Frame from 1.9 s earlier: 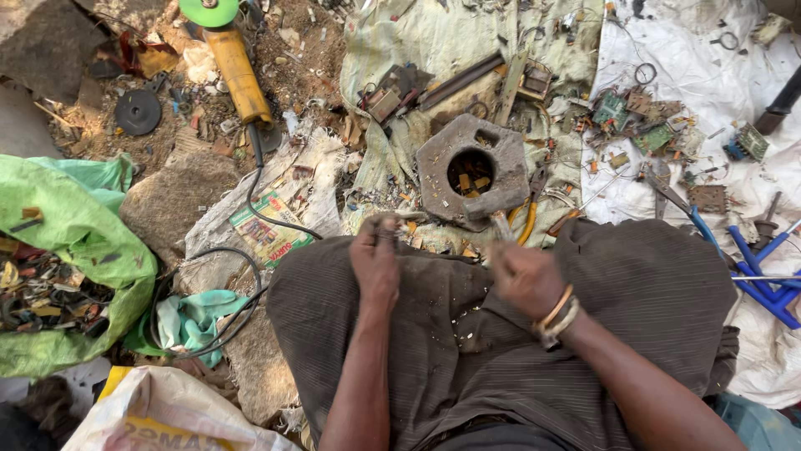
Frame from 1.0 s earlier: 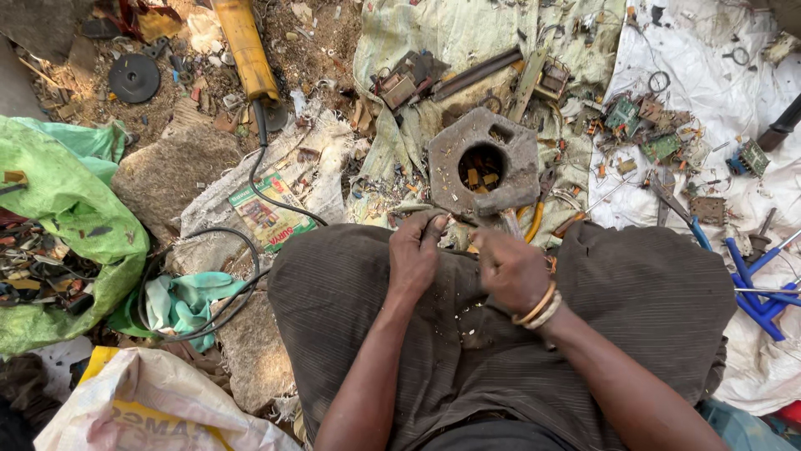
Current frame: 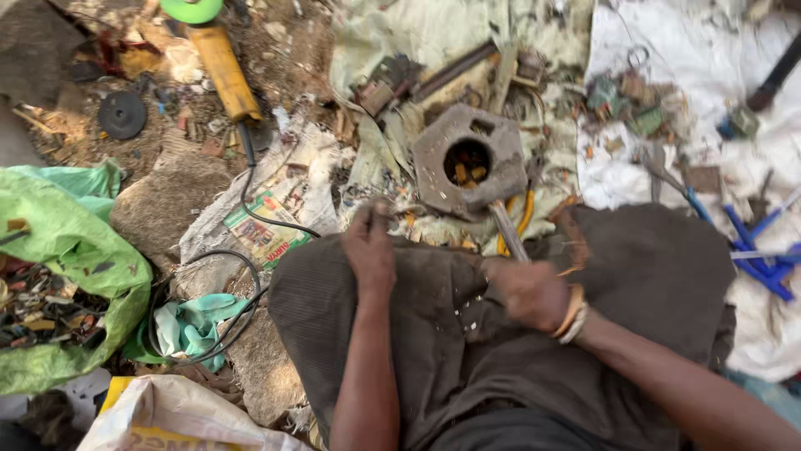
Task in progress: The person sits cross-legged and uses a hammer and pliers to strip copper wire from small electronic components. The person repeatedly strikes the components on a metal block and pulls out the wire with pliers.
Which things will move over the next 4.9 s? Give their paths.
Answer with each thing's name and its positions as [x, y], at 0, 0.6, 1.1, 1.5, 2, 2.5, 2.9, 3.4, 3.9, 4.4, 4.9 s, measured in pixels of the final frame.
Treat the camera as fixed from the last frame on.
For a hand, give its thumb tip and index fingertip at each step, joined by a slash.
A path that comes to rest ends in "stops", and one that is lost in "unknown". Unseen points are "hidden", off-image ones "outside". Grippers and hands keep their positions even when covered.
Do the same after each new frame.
small copper-wound component: [383, 209] [430, 226] [416, 216] [380, 223] [384, 221] [425, 233] [404, 215] [420, 221] [401, 217] [367, 205] [374, 186]
left hand: [378, 210]/[385, 206] [424, 221]/[427, 214] [410, 220]/[412, 219] [374, 218]/[376, 210] [379, 222]/[390, 216] [422, 231]/[423, 224] [399, 218]/[410, 211] [413, 220]/[422, 217] [395, 215]/[405, 213] [360, 203]/[364, 197] [369, 188]/[372, 184]
right hand: [504, 288]/[495, 279] [457, 242]/[445, 218] [436, 248]/[434, 240] [485, 261]/[480, 249] [470, 264]/[475, 214] [430, 246]/[431, 237] [466, 229]/[476, 194] [442, 229]/[438, 219] [440, 217]/[430, 207] [449, 161]/[439, 147] [449, 215]/[436, 194]

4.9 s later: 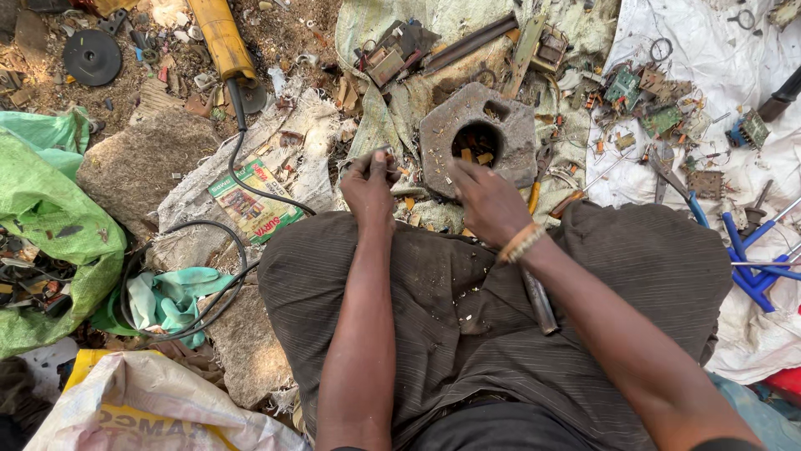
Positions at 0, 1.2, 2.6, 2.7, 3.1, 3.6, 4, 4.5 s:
metal hammer: [523, 261] [484, 226] [449, 210] [455, 201] [484, 209] [509, 234] [518, 235] [517, 236]
small copper-wound component: [386, 154] [425, 178] [425, 180] [429, 176] [428, 172] [418, 177] [440, 182] [434, 180]
left hand: [381, 157]/[383, 152] [422, 181]/[420, 182] [421, 180]/[424, 184] [422, 178]/[425, 180] [420, 176]/[422, 178] [413, 173]/[422, 171] [441, 186]/[435, 177] [433, 179]/[426, 174]
right hand: [464, 192]/[452, 169] [481, 209]/[483, 191] [459, 208]/[462, 168] [458, 198]/[469, 156] [473, 198]/[483, 167] [490, 213]/[502, 191] [499, 207]/[497, 190] [501, 201]/[497, 194]

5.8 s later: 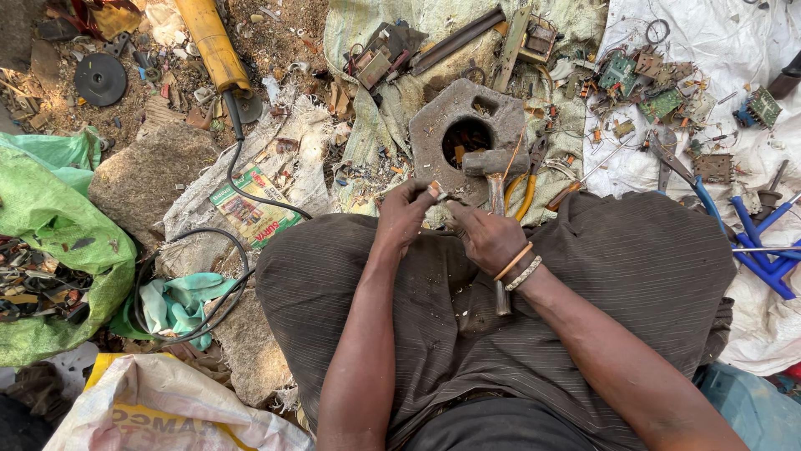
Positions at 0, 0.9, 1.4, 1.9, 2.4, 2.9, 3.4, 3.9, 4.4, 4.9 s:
metal hammer: [498, 213] [498, 213] [498, 213] [498, 213] [498, 213] [515, 234] [492, 230] [469, 205] [460, 210] [459, 202]
small copper-wound component: [438, 192] hidden hidden hidden [421, 177] stops
left hand: [435, 189]/[435, 185] [455, 225]/[457, 222] [459, 223]/[460, 221] [434, 193]/[432, 177] [420, 184]/[416, 176] [414, 179]/[411, 175] stops
right hand: [466, 228]/[454, 204] [382, 150]/[382, 151] [424, 118]/[414, 118] [346, 161]/[340, 130] [527, 192]/[536, 189] [510, 233]/[498, 230] [487, 251]/[500, 217] [463, 235]/[477, 191] stops

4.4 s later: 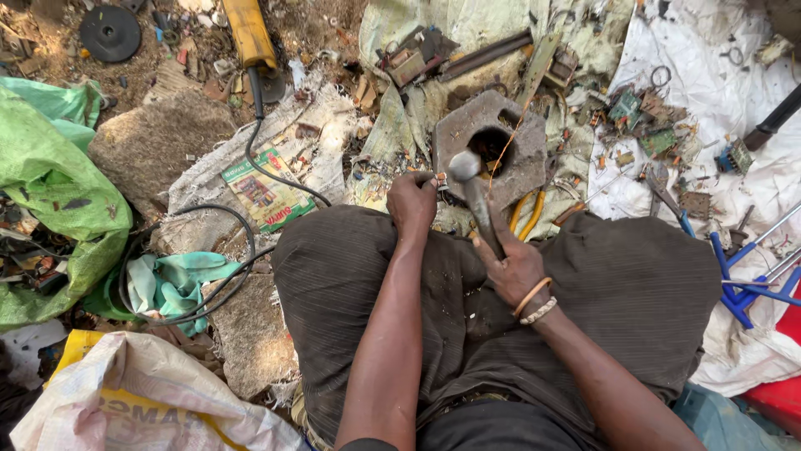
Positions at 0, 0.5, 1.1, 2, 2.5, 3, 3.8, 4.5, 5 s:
metal hammer: [483, 215] [481, 207] [486, 211] [540, 217] [509, 191] stops
yellow-handled pliers: [531, 208] [531, 208] [531, 208] [531, 208] [531, 208] [531, 208] [533, 211] [535, 213] [556, 199]
small copper-wound component: [439, 180] [439, 176] [438, 174] [440, 167] [438, 171] [468, 174] [487, 183] [452, 156] [456, 161]
left hand: [432, 183]/[430, 178] [434, 180]/[432, 174] [429, 178]/[430, 170] [429, 179]/[427, 172] [432, 174]/[429, 166] [457, 178]/[459, 169] [483, 188]/[485, 178] [449, 162]/[448, 155] [452, 167]/[459, 157]
right hand: [478, 237]/[496, 195] [478, 236]/[493, 196] [484, 240]/[499, 197] [529, 232]/[526, 218] outside/[780, 283] [467, 188]/[473, 161] [496, 191]/[497, 178] [537, 197]/[562, 198] [563, 191]/[558, 203]

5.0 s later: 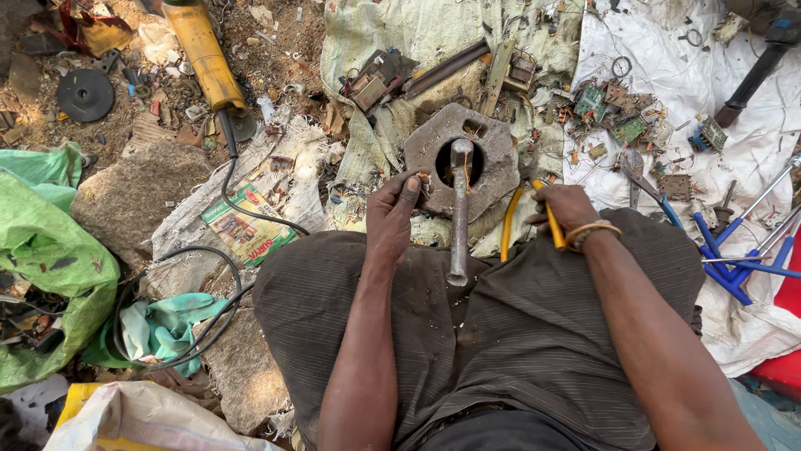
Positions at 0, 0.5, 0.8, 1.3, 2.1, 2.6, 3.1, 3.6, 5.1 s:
yellow-handled pliers: [528, 203] [561, 201] [499, 256] [495, 252] [490, 259] [492, 261] [489, 257] [481, 273] [493, 251]
small copper-wound component: [422, 179] [436, 181] [444, 186] [444, 191] [448, 195] [448, 196] [445, 193] [451, 197] [446, 192]
left hand: [418, 186]/[424, 175] [431, 179]/[435, 178] [439, 184]/[439, 183] [441, 187]/[438, 183] [447, 192]/[449, 191] [447, 190]/[447, 194] [445, 191]/[447, 197] [442, 192]/[459, 196] [448, 194]/[445, 192]
right hand: [535, 194]/[533, 206] [543, 233]/[543, 198] [492, 258]/[480, 241] [484, 260]/[483, 223] [480, 275]/[478, 238] [484, 276]/[486, 237] [483, 273]/[489, 233] [490, 286]/[466, 257] [494, 268]/[493, 226]

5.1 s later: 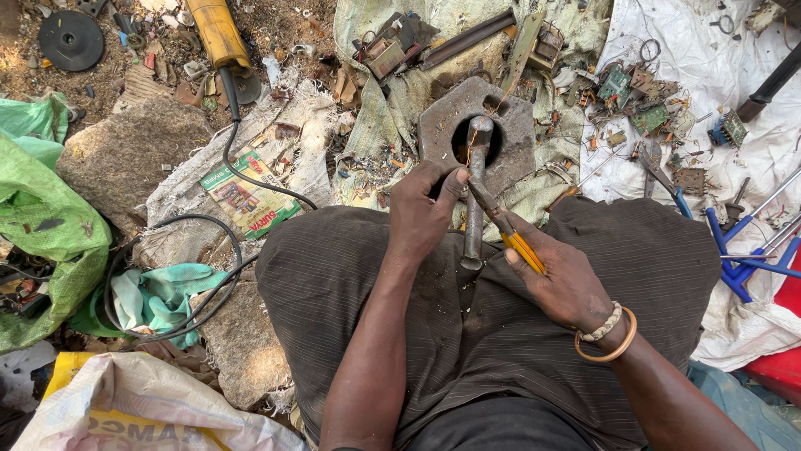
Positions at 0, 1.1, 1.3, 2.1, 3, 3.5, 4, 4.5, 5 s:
yellow-handled pliers: [513, 238] [535, 270] [499, 276] stops
small copper-wound component: [462, 173] [451, 164] [461, 176] [376, 155] [448, 178] [473, 178] [452, 181] [468, 180] [456, 178]
left hand: [464, 175]/[460, 173] [451, 170]/[452, 162] [462, 177]/[462, 167] [394, 149]/[408, 156] [441, 174]/[442, 169] [466, 180]/[468, 175] [454, 175]/[453, 177] [464, 172]/[460, 176] [449, 167]/[447, 171]
right hand: [505, 255]/[507, 211] [524, 263]/[527, 238] [507, 232]/[517, 203] [489, 213]/[480, 197] [502, 219]/[509, 187] [487, 203]/[483, 180] [478, 193]/[473, 187] [477, 192]/[486, 178] [474, 193]/[475, 191]

